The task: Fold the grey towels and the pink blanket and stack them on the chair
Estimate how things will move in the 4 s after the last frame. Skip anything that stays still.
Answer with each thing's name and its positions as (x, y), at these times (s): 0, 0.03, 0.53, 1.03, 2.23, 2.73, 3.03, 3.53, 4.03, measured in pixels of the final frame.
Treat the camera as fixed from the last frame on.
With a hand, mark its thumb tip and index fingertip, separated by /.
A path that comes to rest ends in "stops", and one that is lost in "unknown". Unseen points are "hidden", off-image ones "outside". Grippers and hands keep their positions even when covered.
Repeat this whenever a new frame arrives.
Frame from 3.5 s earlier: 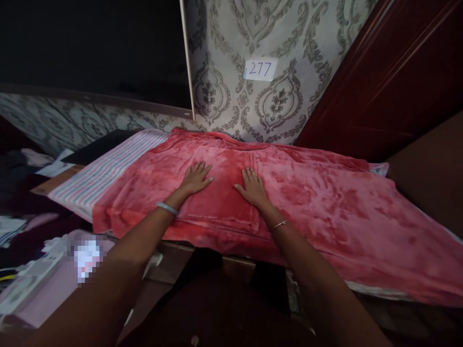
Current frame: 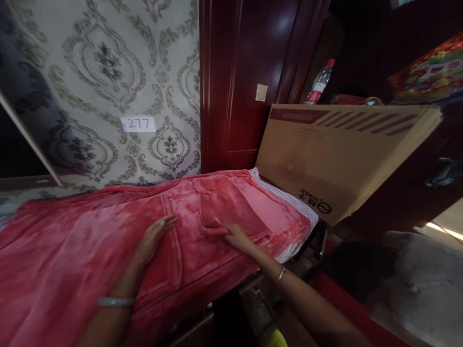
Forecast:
left hand: (165, 220)/(175, 217) (166, 220)/(175, 217) (185, 210)/(185, 213) (194, 196)/(190, 185) unknown

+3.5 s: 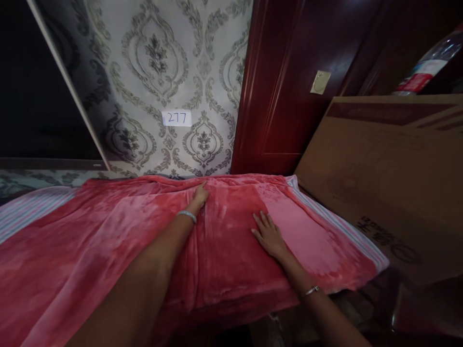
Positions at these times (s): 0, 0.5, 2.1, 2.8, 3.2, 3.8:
left hand: (210, 191)/(207, 183) (218, 189)/(216, 181) unknown
right hand: (252, 229)/(252, 215) (255, 201)/(254, 193) (247, 194)/(248, 188) (243, 212)/(244, 203) (252, 219)/(251, 208) (255, 244)/(254, 228)

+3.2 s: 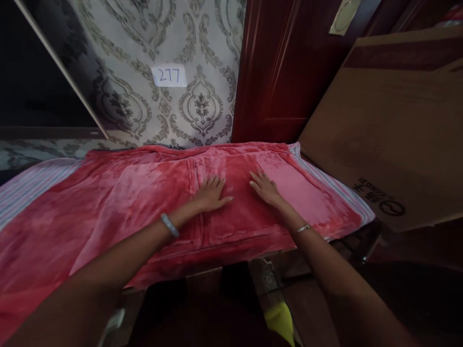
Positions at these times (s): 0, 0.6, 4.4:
pink fleece blanket: (199, 200) (197, 201) (170, 203)
left hand: (232, 198)/(226, 179) (232, 228)/(229, 202) (119, 184)/(118, 181)
right hand: (250, 182)/(249, 173) (253, 203)/(252, 191) (212, 189)/(207, 178)

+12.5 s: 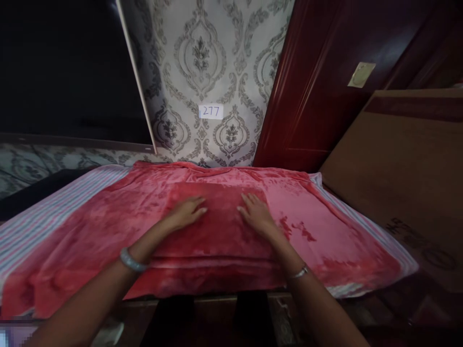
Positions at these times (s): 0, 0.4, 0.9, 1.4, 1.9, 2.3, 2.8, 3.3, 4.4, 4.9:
left hand: (205, 211)/(206, 199) (203, 198)/(199, 187) (202, 201)/(198, 191) (195, 195)/(188, 184) (191, 201)/(185, 190) (207, 211)/(203, 198) (226, 256)/(229, 232) (228, 260)/(229, 236) (198, 254)/(199, 233) (196, 253)/(199, 234)
right hand: (238, 208)/(241, 196) (234, 197)/(239, 190) (234, 200)/(239, 193) (245, 198)/(249, 190) (248, 204)/(253, 196) (243, 201)/(247, 193) (208, 201)/(208, 190) (209, 203)/(209, 193) (181, 202)/(184, 191) (181, 204)/(184, 193)

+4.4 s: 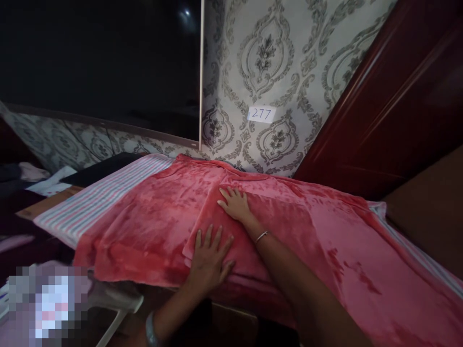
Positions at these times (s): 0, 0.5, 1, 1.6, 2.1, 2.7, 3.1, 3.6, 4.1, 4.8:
left hand: (230, 259)/(233, 237) (228, 258)/(233, 238) (226, 253)/(230, 235) (270, 211)/(271, 199) (268, 211)/(269, 199) (296, 217)/(295, 204) (305, 221)/(303, 208) (305, 222)/(303, 208) (284, 207)/(283, 198) (268, 214)/(269, 201)
right hand: (218, 200)/(220, 189) (217, 202)/(220, 191) (232, 213)/(230, 198) (253, 261)/(250, 239) (250, 263)/(250, 239) (286, 255)/(285, 237) (284, 263)/(284, 242) (286, 263)/(284, 244) (283, 256)/(279, 235) (250, 266)/(249, 242)

